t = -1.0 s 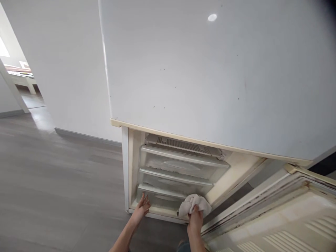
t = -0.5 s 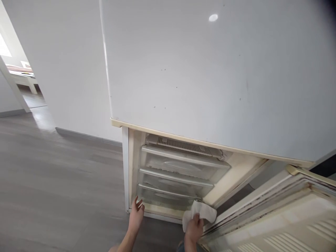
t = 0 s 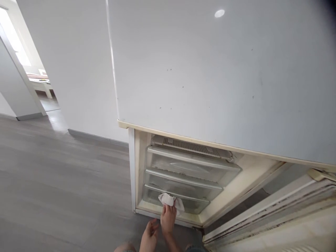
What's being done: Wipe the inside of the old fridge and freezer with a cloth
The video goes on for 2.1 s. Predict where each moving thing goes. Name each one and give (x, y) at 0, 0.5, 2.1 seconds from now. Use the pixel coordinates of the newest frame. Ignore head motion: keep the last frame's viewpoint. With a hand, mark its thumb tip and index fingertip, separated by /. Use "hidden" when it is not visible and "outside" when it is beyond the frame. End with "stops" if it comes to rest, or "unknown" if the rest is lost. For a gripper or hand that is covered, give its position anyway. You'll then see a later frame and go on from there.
white cleaning cloth: (171, 202) (175, 203) (198, 214)
left hand: (157, 231)/(156, 221) (161, 232)/(161, 227) (163, 230)/(163, 226)
right hand: (165, 207)/(163, 204) (174, 212)/(170, 203) (201, 221)/(190, 214)

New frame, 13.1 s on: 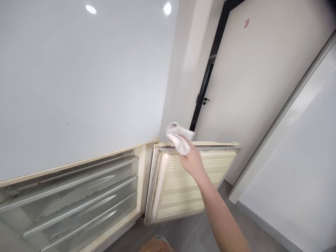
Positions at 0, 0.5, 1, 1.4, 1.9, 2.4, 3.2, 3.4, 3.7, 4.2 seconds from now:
white cleaning cloth: (179, 137) (164, 143) (192, 140) (239, 149) (283, 164) (230, 170) (210, 165) (252, 171) (251, 172) (165, 172)
right hand: (178, 154)/(178, 140) (157, 147)/(160, 142) (191, 145)/(190, 145) (231, 150)/(229, 154) (288, 164)/(277, 163) (216, 172)/(221, 162) (198, 172)/(201, 162) (239, 174)/(247, 166) (236, 173)/(249, 167) (155, 181)/(156, 169)

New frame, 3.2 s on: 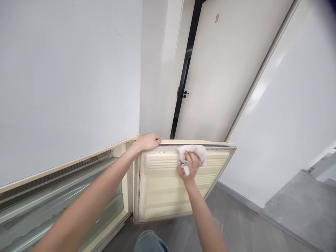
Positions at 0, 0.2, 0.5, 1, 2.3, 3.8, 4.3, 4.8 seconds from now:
white cleaning cloth: (191, 155) (225, 155) (224, 156) (149, 169) (147, 175) (173, 180) (220, 179) (148, 182)
right hand: (181, 164)/(184, 154) (216, 159)/(221, 151) (213, 159)/(222, 152) (139, 181)/(138, 168) (137, 188)/(136, 175) (164, 186)/(162, 176) (207, 176)/(218, 173) (140, 191)/(139, 180)

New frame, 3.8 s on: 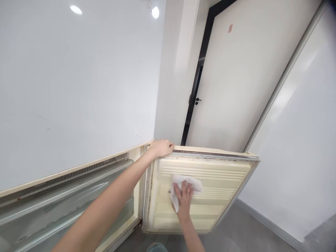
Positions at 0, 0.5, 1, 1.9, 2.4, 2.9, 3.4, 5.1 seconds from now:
white cleaning cloth: (184, 188) (237, 193) (159, 186) (232, 197) (158, 196) (203, 197) (227, 197) (171, 207)
right hand: (175, 193)/(173, 182) (222, 188)/(235, 186) (151, 195)/(150, 184) (218, 191)/(235, 193) (151, 207)/(149, 195) (189, 197)/(195, 192) (216, 197)/(229, 194) (165, 213)/(174, 204)

